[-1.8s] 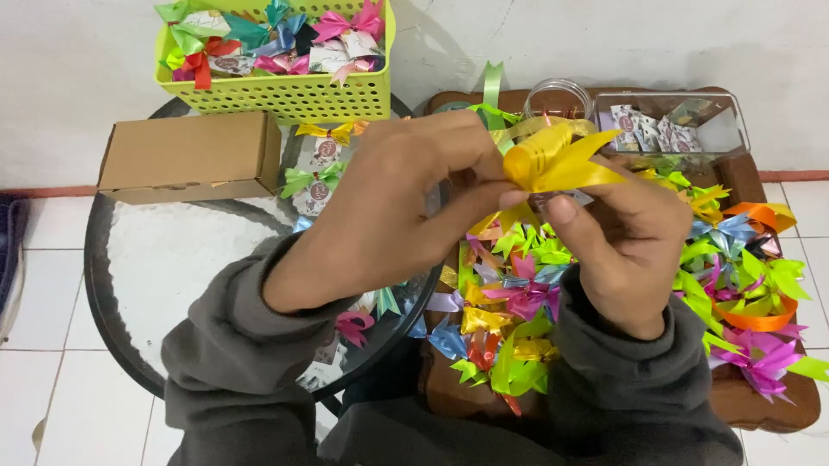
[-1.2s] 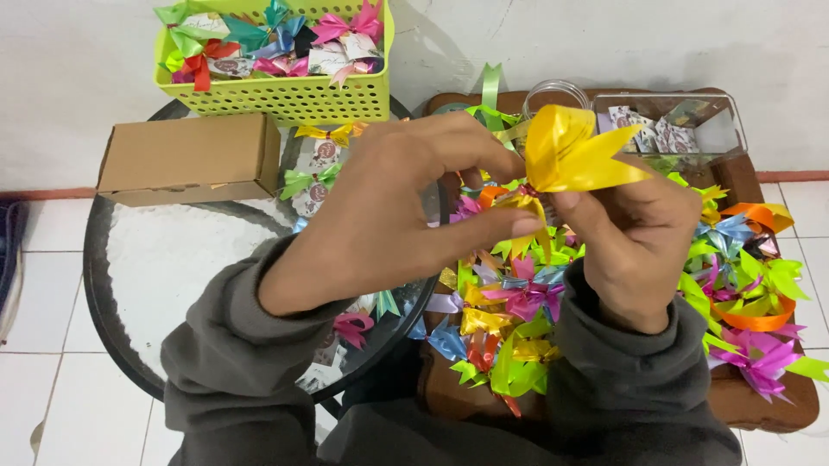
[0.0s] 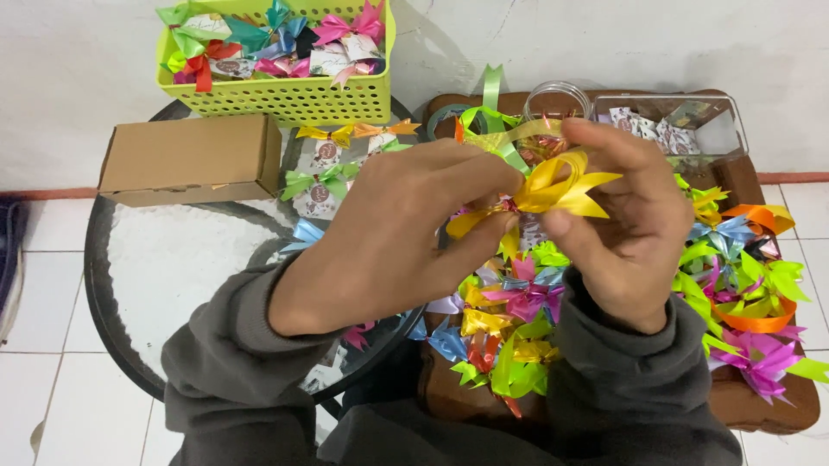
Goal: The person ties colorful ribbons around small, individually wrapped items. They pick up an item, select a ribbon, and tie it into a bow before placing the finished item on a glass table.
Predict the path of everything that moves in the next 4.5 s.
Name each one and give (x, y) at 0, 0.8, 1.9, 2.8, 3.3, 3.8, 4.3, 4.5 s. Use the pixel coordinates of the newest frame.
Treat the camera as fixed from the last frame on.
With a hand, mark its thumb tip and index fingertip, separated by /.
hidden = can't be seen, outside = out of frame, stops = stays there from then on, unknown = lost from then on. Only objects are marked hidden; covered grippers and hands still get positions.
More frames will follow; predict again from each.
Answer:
yellow ribbon bow with tag: (528, 201) (518, 173) (415, 150) (321, 117) (338, 160) stops
left hand: (509, 214)/(510, 200) (511, 194)/(518, 135) (421, 157)/(394, 105) (325, 172)/(316, 159) (348, 183)/(341, 174) (324, 183)/(317, 176) (316, 200)/(309, 194) (309, 198)/(305, 193)
right hand: (550, 207)/(577, 131) (536, 202)/(568, 139) (450, 184)/(456, 157) (330, 165)/(329, 143) (456, 140)/(447, 135) (642, 114)/(651, 111) (614, 134)/(627, 119) (653, 113)/(653, 109)

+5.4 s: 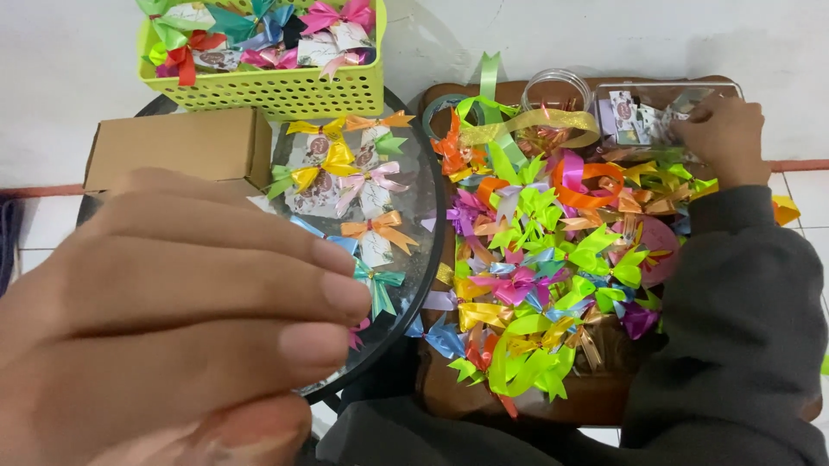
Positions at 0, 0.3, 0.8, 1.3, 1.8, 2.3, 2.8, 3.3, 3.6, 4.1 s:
small printed card tag: (676, 123) (683, 123) (710, 56) (604, 153) (546, 215) (521, 255) (416, 234) (362, 247) (352, 264) (351, 277)
left hand: (319, 186)/(310, 183) (400, 267)/(385, 263) (525, 304)/(513, 273) (526, 266)/(518, 212) (513, 233)/(517, 212) (526, 262)/(530, 253) (470, 233)/(436, 228) (480, 273)/(452, 264) (451, 289)/(428, 281) (442, 288)/(431, 280)
right hand: (672, 118)/(686, 126) (699, 123)/(695, 118) (740, 57)/(744, 36) (640, 147)/(647, 153) (537, 258)/(539, 247) (538, 262)/(565, 233) (577, 179)/(581, 155) (545, 196)/(536, 180) (545, 196)/(533, 180) (545, 189)/(537, 188)

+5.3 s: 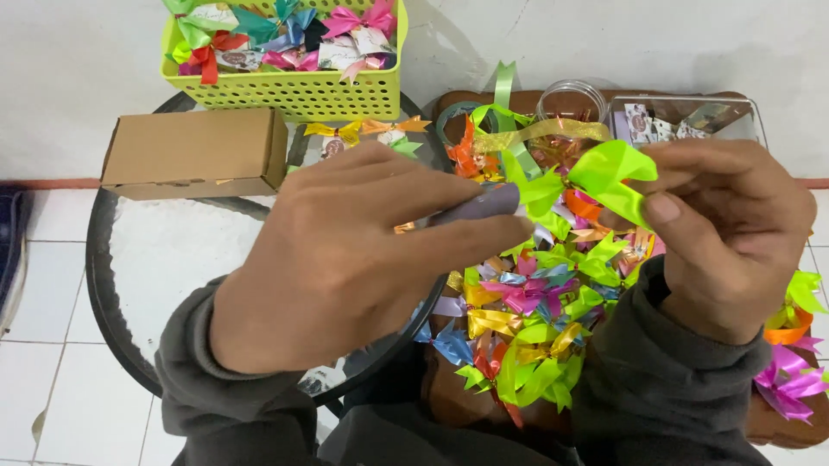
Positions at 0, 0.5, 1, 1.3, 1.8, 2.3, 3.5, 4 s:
small printed card tag: (482, 206) (499, 240) hidden hidden hidden hidden (484, 209) hidden
lime green ribbon bow: (576, 185) (565, 221) (554, 227) (556, 238) (563, 207) (556, 211) (579, 213) (594, 221)
left hand: (485, 239)/(520, 223) (484, 239)/(533, 206) (538, 284)/(525, 231) (544, 270)/(526, 241) (548, 241)/(528, 238) (537, 230)/(517, 241) (537, 214)/(536, 173) (546, 258)/(542, 237)
right hand: (649, 194)/(665, 142) (655, 220)/(651, 168) (629, 226)/(624, 178) (620, 262)/(622, 211) (567, 247)/(579, 212) (554, 233)/(575, 216) (576, 202)/(593, 202) (596, 224)/(670, 162)

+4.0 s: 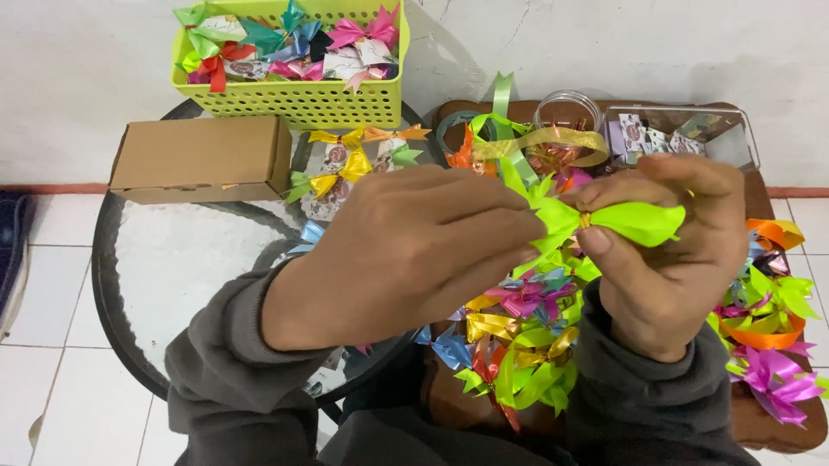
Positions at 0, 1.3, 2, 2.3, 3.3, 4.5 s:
small printed card tag: hidden (495, 235) (470, 235) (473, 238) (491, 241) (480, 234)
lime green ribbon bow: (584, 220) (556, 234) (559, 231) (558, 223) (568, 205) (560, 201)
left hand: (538, 254)/(535, 234) (550, 260)/(545, 207) (539, 226)/(528, 224) (540, 227)/(528, 226) (546, 234)/(546, 215) (550, 223)/(547, 217)
right hand: (588, 224)/(656, 165) (576, 240)/(571, 219) (572, 262)/(591, 220) (535, 245)/(576, 207) (590, 221)/(575, 212) (552, 226)/(581, 215)

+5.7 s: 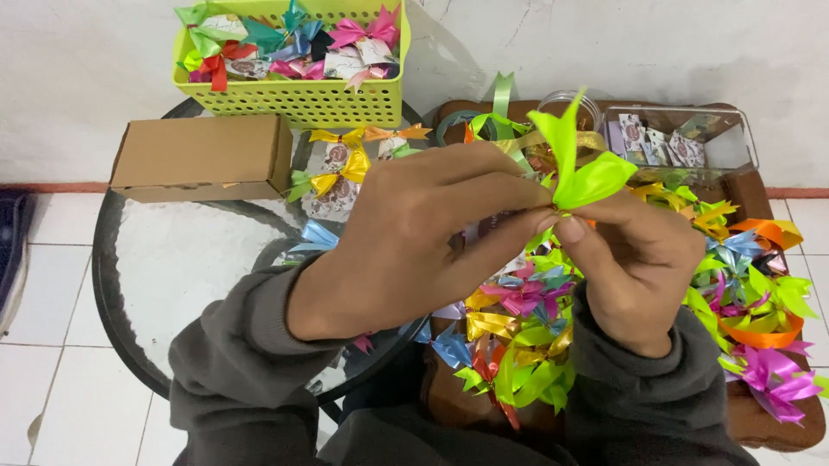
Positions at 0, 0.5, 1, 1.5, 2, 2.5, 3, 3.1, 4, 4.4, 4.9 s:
small printed card tag: (486, 229) (481, 215) (476, 199) (471, 182) hidden hidden hidden hidden hidden hidden (493, 253)
lime green ribbon bow: (569, 192) (550, 187) hidden hidden hidden hidden hidden hidden hidden hidden hidden
pink ribbon bow: (517, 299) (517, 299) (517, 299) (530, 291) (544, 282) (561, 224) (575, 239) (569, 201) (581, 204) (576, 206) (582, 198)
left hand: (550, 220)/(549, 210) (513, 171)/(555, 132) (481, 172)/(522, 144) (491, 189)/(511, 149) (485, 165)/(511, 147) (529, 234)/(545, 202) (545, 264)/(541, 251) (559, 248)/(551, 223) (559, 246)/(551, 234) (562, 251)/(544, 240) (555, 230)/(545, 223)
right hand: (572, 221)/(570, 203) (589, 205)/(574, 183) (497, 311)/(501, 296) (511, 313)/(479, 318) (574, 260)/(557, 230) (672, 177)/(691, 168) (640, 231)/(682, 184) (633, 244)/(677, 170) (589, 225)/(597, 218) (579, 230)/(596, 225) (567, 232)/(588, 216)

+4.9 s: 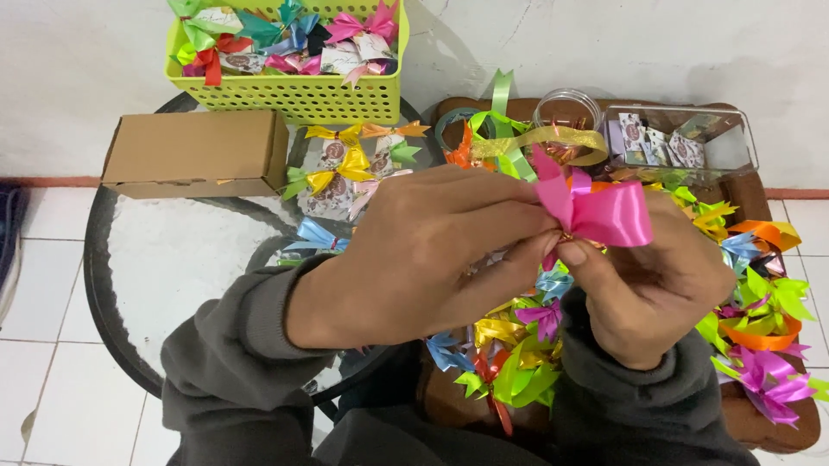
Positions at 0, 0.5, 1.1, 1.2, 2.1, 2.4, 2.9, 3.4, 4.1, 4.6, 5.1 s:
small printed card tag: (490, 260) (491, 253) (494, 243) (501, 241) (506, 253) (499, 240) (500, 234) (491, 187) (530, 172) (551, 217) (574, 213)
pink ribbon bow: (583, 217) (595, 217) (589, 220) (589, 222) (590, 240) (587, 227) (598, 216) (614, 216) (571, 235) (577, 238) (586, 238)
left hand: (553, 238)/(543, 231) (561, 263)/(571, 220) (560, 240)/(566, 234) (568, 249)/(567, 235) (569, 264)/(575, 256) (564, 245)/(562, 244) (567, 237)/(565, 233) (501, 158)/(554, 148) (522, 181)/(556, 139) (547, 218)/(562, 201) (555, 223)/(586, 205)
right hand: (565, 237)/(587, 221) (577, 223)/(602, 217) (570, 243)/(589, 237) (572, 251)/(587, 236) (571, 268)/(581, 257) (581, 287)/(587, 274) (560, 244)/(594, 220) (638, 234)/(655, 216) (575, 226)/(621, 195) (576, 227)/(664, 191) (588, 218)/(671, 193)

